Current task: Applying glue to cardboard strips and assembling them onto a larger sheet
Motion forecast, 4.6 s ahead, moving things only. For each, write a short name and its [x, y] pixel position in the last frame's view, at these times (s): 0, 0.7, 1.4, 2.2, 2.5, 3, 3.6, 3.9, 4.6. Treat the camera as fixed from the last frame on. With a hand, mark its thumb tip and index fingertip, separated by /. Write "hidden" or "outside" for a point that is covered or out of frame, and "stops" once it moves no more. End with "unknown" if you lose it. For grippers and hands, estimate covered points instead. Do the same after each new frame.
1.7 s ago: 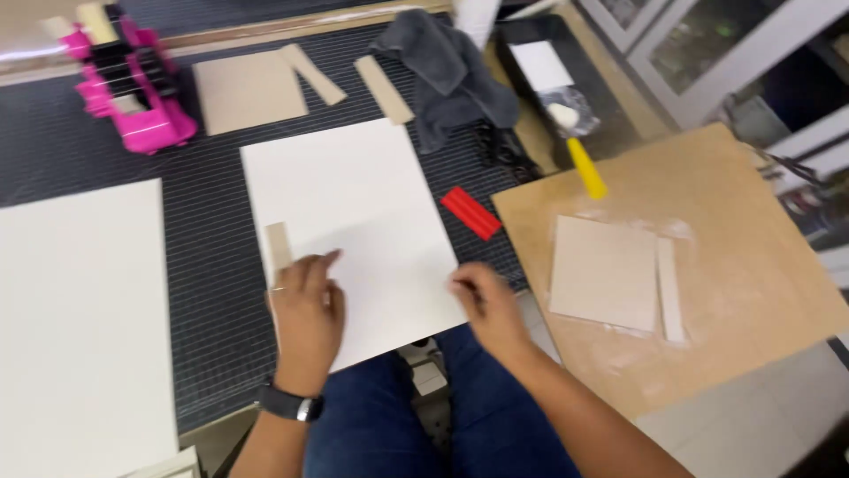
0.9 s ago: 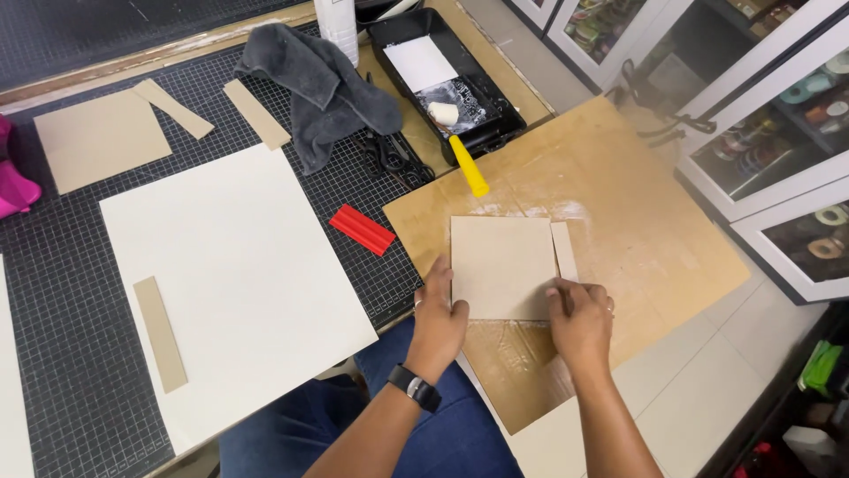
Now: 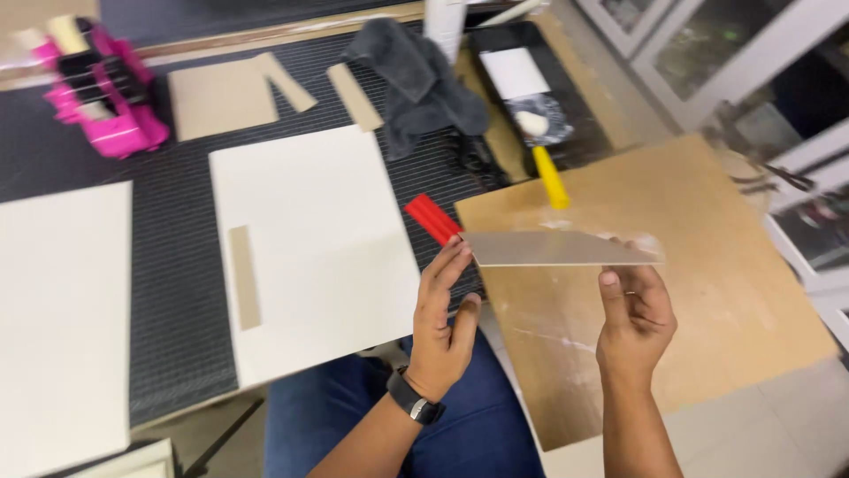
square cardboard panel: [554, 248] [306, 263] [311, 259] [315, 257] [316, 257] [313, 256] [309, 258] stops
left hand: [468, 291]/[466, 247] [248, 279]/[249, 257] [262, 269]/[261, 255] [266, 269]/[265, 257] [266, 268]/[268, 256] [256, 274]/[262, 258] [257, 291]/[259, 262] [254, 298]/[249, 247] [259, 298]/[251, 251]
right hand: [609, 273]/[631, 255] [366, 257]/[366, 230] [361, 252]/[361, 228] [361, 250]/[360, 229] [355, 252]/[358, 227] [358, 253]/[360, 227] [355, 255]/[356, 231] [352, 256]/[358, 232] [282, 224]/[274, 215]

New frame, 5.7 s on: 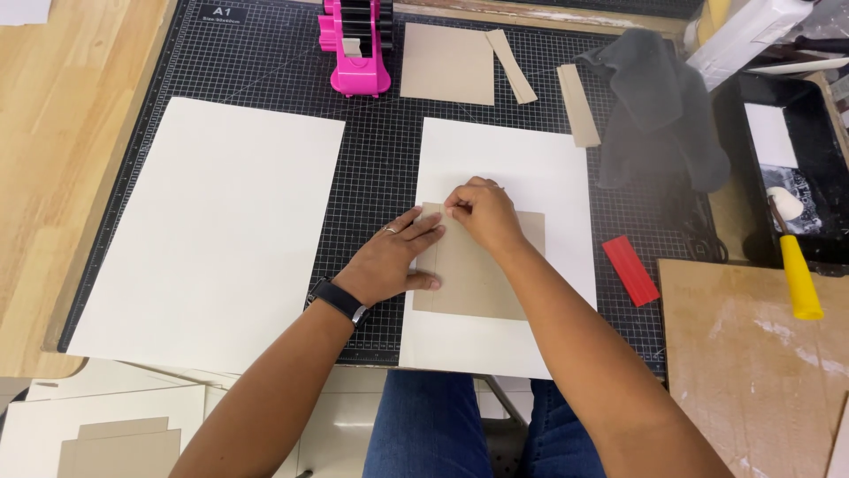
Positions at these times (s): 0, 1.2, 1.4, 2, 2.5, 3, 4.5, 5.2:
narrow cardboard strip: [842, 445] [842, 445] [842, 445] [842, 445] outside [818, 434] [635, 313] [557, 268]
left hand: [440, 289]/[441, 232] [443, 302]/[442, 230] [442, 305]/[446, 222] [439, 302]/[458, 208] [424, 292]/[450, 212] [572, 312]/[573, 223] [619, 360]/[601, 316] [539, 246]/[547, 229]
right hand: [454, 210]/[448, 207] [514, 297]/[548, 258] [511, 297]/[545, 255] [525, 345]/[532, 322] [825, 438]/outside [805, 459]/outside [620, 321]/[640, 304] [555, 264]/[559, 247]

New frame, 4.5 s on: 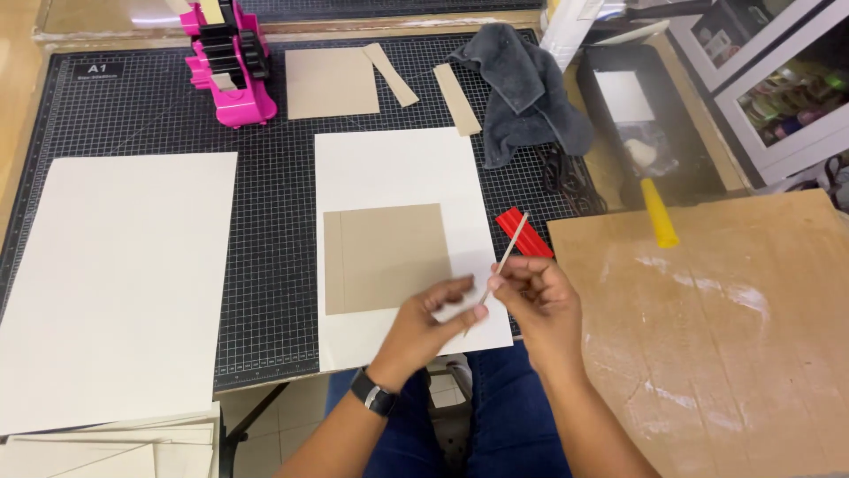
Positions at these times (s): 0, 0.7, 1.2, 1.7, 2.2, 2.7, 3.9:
narrow cardboard strip: [497, 271] [457, 249] stops
left hand: [487, 314]/[477, 280] [437, 232]/[440, 215] [437, 232]/[442, 218] [436, 233]/[441, 217] [441, 245]/[441, 218] [451, 274]/[444, 224] [455, 284]/[450, 225]
right hand: [487, 280]/[504, 262] [453, 245]/[456, 229] [450, 244]/[456, 226] [447, 245]/[455, 227] [449, 248]/[453, 228] [453, 252]/[449, 225] [470, 234]/[460, 216]

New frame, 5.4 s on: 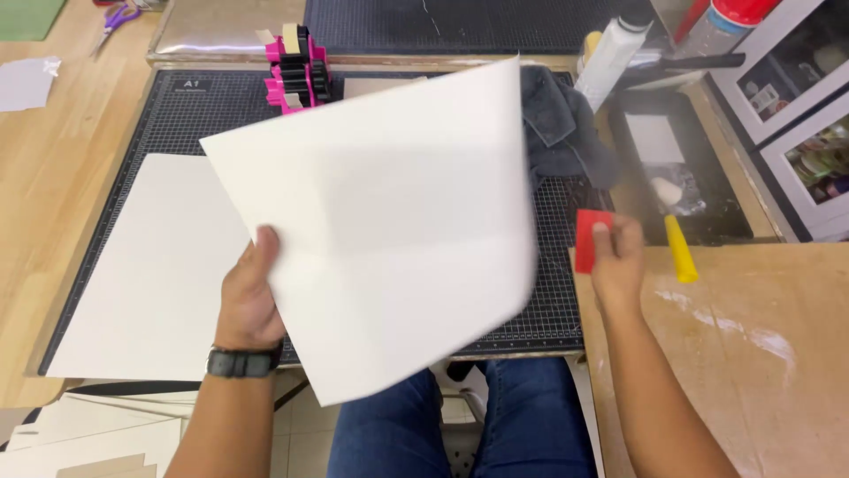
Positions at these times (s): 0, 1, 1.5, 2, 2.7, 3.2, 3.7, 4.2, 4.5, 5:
large white paper sheet: [391, 226] [435, 245] stops
red plastic squeegee: [593, 242] [457, 235] [428, 227] [396, 195] [376, 198] [398, 321] [467, 313] [470, 300] [447, 195] [468, 294]
left hand: [258, 226]/[305, 202] [429, 273]/[423, 238] [384, 243]/[371, 215] [366, 249]/[359, 222] [354, 268]/[349, 240] [360, 274]/[350, 246] [365, 276]/[353, 250] [426, 273]/[414, 242] stops
right hand: [598, 225]/[607, 219] [459, 244]/[447, 237] [435, 236]/[422, 229] [404, 207]/[393, 198] [383, 207]/[374, 201] [406, 330]/[393, 324] [477, 323]/[458, 319] [476, 305]/[465, 301] [454, 204]/[444, 197] [473, 302]/[463, 300]

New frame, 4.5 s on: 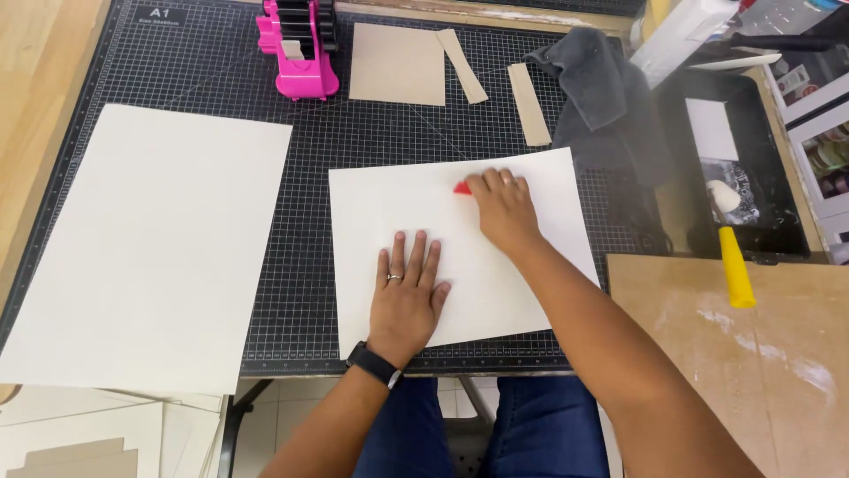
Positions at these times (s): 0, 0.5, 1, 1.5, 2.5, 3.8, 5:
red plastic squeegee: [476, 187] [495, 309] [520, 311] [498, 219] [494, 301] [407, 192] [466, 257]
left hand: [449, 285]/[436, 244] [450, 285]/[438, 244] [475, 267]/[456, 226] [474, 267]/[456, 227] [419, 264]/[400, 224] [384, 257]/[370, 222] [367, 262]/[358, 227]
right hand: [481, 196]/[469, 188] [501, 318]/[487, 313] [514, 304]/[527, 312] [489, 212]/[505, 220] [508, 308]/[494, 298] [417, 200]/[407, 191] [479, 264]/[469, 258]

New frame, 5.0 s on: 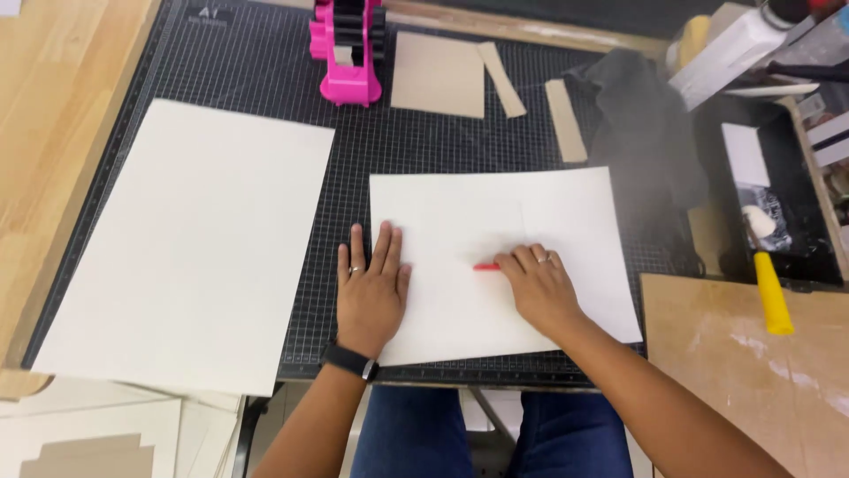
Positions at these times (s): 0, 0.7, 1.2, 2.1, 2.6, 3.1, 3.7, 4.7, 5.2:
red plastic squeegee: [499, 267] [523, 285] [507, 341] [454, 303] [455, 339] [445, 254] [469, 202] [535, 336] [496, 231]
left hand: [408, 267]/[399, 233] [406, 267]/[398, 233] [407, 266]/[399, 232] [406, 268]/[398, 233] [407, 267]/[399, 232] [406, 269]/[396, 234] [405, 270]/[397, 234] [414, 277]/[402, 244] [429, 335]/[406, 272]
right hand: [513, 275]/[502, 268] [535, 292]/[524, 290] [523, 344]/[505, 340] [468, 312]/[448, 308] [468, 346]/[454, 335] [452, 266]/[444, 255] [479, 211]/[470, 202] [544, 344]/[530, 340] [501, 237]/[494, 223]

